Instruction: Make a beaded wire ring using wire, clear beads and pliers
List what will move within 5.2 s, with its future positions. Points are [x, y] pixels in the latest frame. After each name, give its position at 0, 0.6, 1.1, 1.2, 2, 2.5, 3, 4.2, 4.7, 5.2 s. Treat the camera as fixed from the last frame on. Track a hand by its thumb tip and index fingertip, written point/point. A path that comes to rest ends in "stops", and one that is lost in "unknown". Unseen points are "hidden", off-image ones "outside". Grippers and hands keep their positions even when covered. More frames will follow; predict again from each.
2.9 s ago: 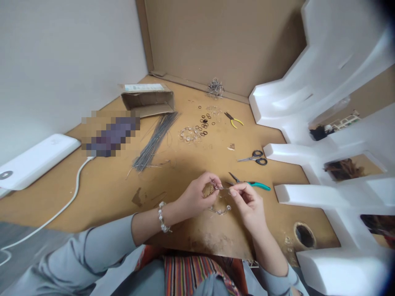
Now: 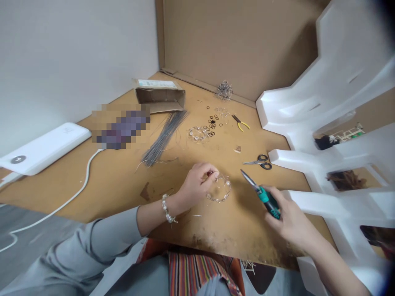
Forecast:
teal-handled pliers: [264, 196] [242, 196] [242, 197] [243, 197] [246, 197] [244, 201] [245, 201] [243, 200] [250, 189] [251, 188]
right hand: [263, 206]/[257, 191] [249, 205]/[249, 189] [249, 202]/[250, 190] [250, 202]/[251, 190] [257, 204]/[255, 189] [252, 211]/[254, 195] [253, 211]/[254, 193] [253, 213]/[252, 195] [248, 194]/[256, 188] [231, 184]/[230, 182]

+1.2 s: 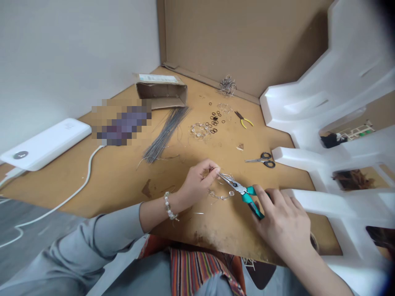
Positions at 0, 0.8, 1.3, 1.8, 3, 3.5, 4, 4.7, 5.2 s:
teal-handled pliers: [246, 196] [250, 196] [247, 200] [248, 200] [247, 199] [253, 187] stops
left hand: [219, 169]/[218, 175] [219, 171]/[220, 176] [217, 171]/[218, 176] [217, 171]/[219, 175] [218, 170]/[217, 175] [221, 168]/[218, 174] [223, 174]/[222, 178] [206, 166]/[214, 168] [219, 179]/[226, 180]
right hand: [254, 201]/[255, 189] [260, 203]/[259, 188] [256, 210]/[258, 194] [257, 210]/[258, 192] [257, 212]/[256, 194] [251, 193]/[259, 187] [234, 183]/[233, 180] [230, 179]/[229, 181] [227, 183]/[223, 175]

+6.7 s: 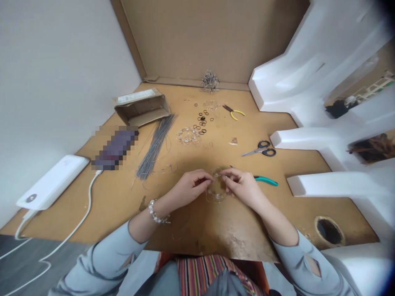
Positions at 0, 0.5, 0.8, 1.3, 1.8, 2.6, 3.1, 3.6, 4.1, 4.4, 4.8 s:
beaded wire ring: [217, 187] [220, 183] [223, 179] [222, 181] [221, 185] [216, 190] stops
left hand: [211, 181]/[214, 185] [205, 186]/[209, 185] [210, 194]/[216, 187] [211, 196]/[220, 172] [214, 192]/[217, 183] [218, 199]/[220, 177] [217, 201]/[218, 176] [216, 200]/[214, 179] [216, 199]/[212, 182] stops
right hand: [223, 178]/[219, 176] [228, 171]/[225, 171] [232, 167]/[229, 167] [230, 168]/[227, 168] [226, 177]/[220, 175] [229, 187]/[217, 174] [233, 186]/[216, 173] [230, 189]/[223, 180] [226, 194]/[218, 182] stops

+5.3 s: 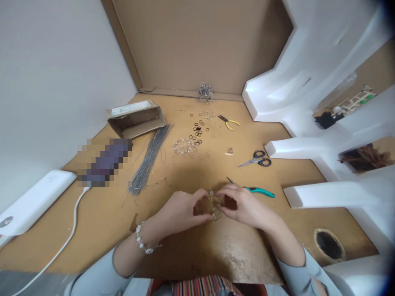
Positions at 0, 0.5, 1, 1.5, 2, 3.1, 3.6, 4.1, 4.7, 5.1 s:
single thin wire strand: hidden hidden hidden hidden hidden hidden hidden hidden [188, 177] [216, 185]
left hand: [212, 217]/[208, 201] [211, 218]/[206, 203] [212, 219]/[205, 207] [195, 199]/[207, 198] [189, 191]/[201, 185] [147, 172]/[150, 177] [148, 161]/[155, 164] [168, 165]/[170, 167] [185, 185]/[183, 180] [215, 188]/[212, 185]
right hand: [224, 206]/[215, 198] [223, 207]/[214, 202] [222, 209]/[218, 203] [223, 208]/[216, 200] [229, 201]/[219, 192] [249, 169]/[250, 174] [247, 204]/[255, 184] [247, 205]/[249, 185] [227, 186]/[220, 180] [218, 186]/[217, 187]

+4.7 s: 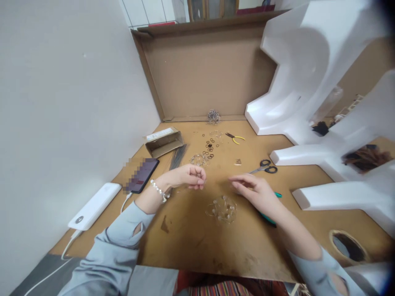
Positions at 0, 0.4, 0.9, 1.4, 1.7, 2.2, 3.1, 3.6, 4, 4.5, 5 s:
single thin wire strand: [206, 178] [228, 184] [235, 181] [237, 188] [234, 191] [231, 192] [224, 195] [221, 197] [221, 197] [224, 196] [229, 190]
left hand: [204, 183]/[202, 182] [227, 187]/[224, 185] [233, 184]/[232, 187] [221, 193]/[220, 195] [222, 203]/[218, 207] [227, 206]/[221, 207] [221, 196]/[223, 199] [213, 191]/[219, 194] [213, 196]/[218, 196] [218, 201]/[218, 194] [222, 196]/[222, 199]
right hand: [235, 183]/[230, 181] [229, 183]/[228, 187] [236, 176]/[237, 181] [238, 184]/[239, 190] [235, 187]/[237, 192] [234, 197]/[234, 200] [228, 198]/[228, 201] [224, 200]/[224, 202] [225, 200]/[224, 201] [227, 196]/[227, 199] [235, 187]/[235, 191]

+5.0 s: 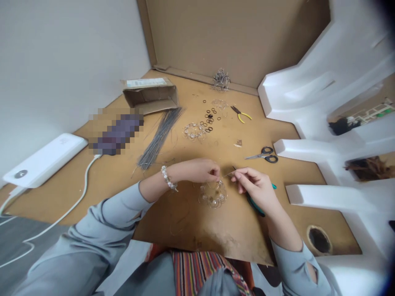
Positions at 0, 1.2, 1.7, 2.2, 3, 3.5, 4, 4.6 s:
beaded wire ring: [214, 192] [216, 195] [216, 196] [216, 200] [219, 199] [226, 196] stops
single thin wire strand: [228, 174] [225, 183] [225, 185] [225, 187] [227, 180] [235, 179] stops
left hand: [217, 179]/[215, 181] [214, 180]/[218, 183] [214, 182]/[218, 184] [215, 185]/[219, 187] [225, 187]/[224, 186] [230, 187]/[230, 183] [231, 177]/[233, 183] [230, 182]/[233, 188]
right hand: [237, 174]/[233, 177] [231, 187]/[230, 191] [230, 190]/[227, 196] [233, 193]/[232, 197] [230, 181]/[230, 185] [239, 171]/[240, 174] [240, 172]/[240, 175] [237, 173]/[235, 173]

